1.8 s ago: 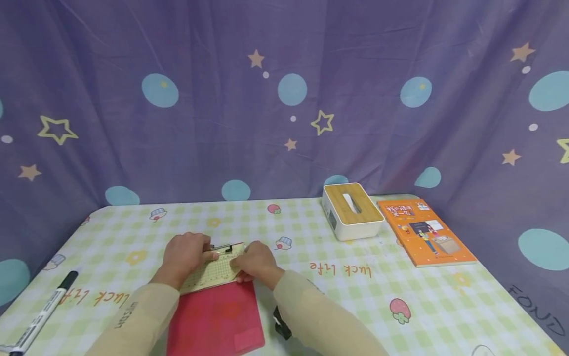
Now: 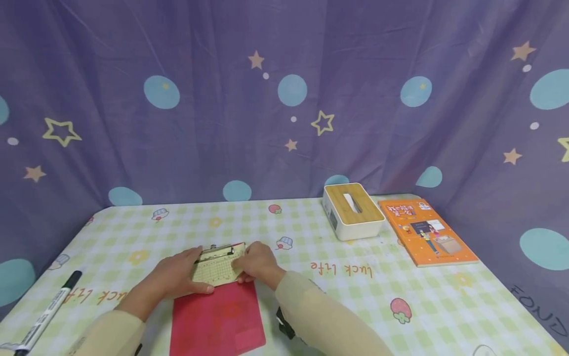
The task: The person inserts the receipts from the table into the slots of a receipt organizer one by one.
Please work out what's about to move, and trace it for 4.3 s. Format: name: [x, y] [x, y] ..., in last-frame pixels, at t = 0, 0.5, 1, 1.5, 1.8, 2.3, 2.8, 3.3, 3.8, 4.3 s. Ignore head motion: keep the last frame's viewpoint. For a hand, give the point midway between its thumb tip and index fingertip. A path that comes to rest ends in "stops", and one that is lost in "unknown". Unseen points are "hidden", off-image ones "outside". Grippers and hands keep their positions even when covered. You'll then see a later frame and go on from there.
red clipboard: [217, 301] [217, 300] [211, 304] [227, 299] [245, 295] [274, 293] [293, 293] stops
yellow paper receipt: [215, 269] [214, 269] [209, 269] [224, 267] [242, 262] [271, 260] [288, 261] stops
left hand: [201, 266] [206, 280] [204, 307] [219, 306] [236, 299] [264, 296] [282, 297] stops
right hand: [231, 266] [241, 268] [210, 309] [223, 311] unknown

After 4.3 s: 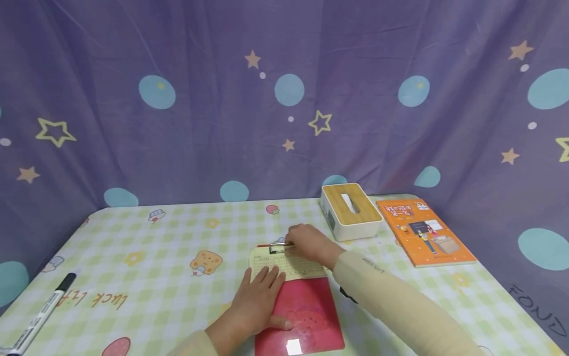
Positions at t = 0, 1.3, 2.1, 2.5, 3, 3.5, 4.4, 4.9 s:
left hand: [282, 299] [284, 297] [283, 299] [283, 300] [284, 299] [284, 300] [286, 307] [272, 311]
right hand: [281, 252] [282, 253] [283, 252] [282, 252] [282, 252] [284, 251] [305, 309] [294, 311]

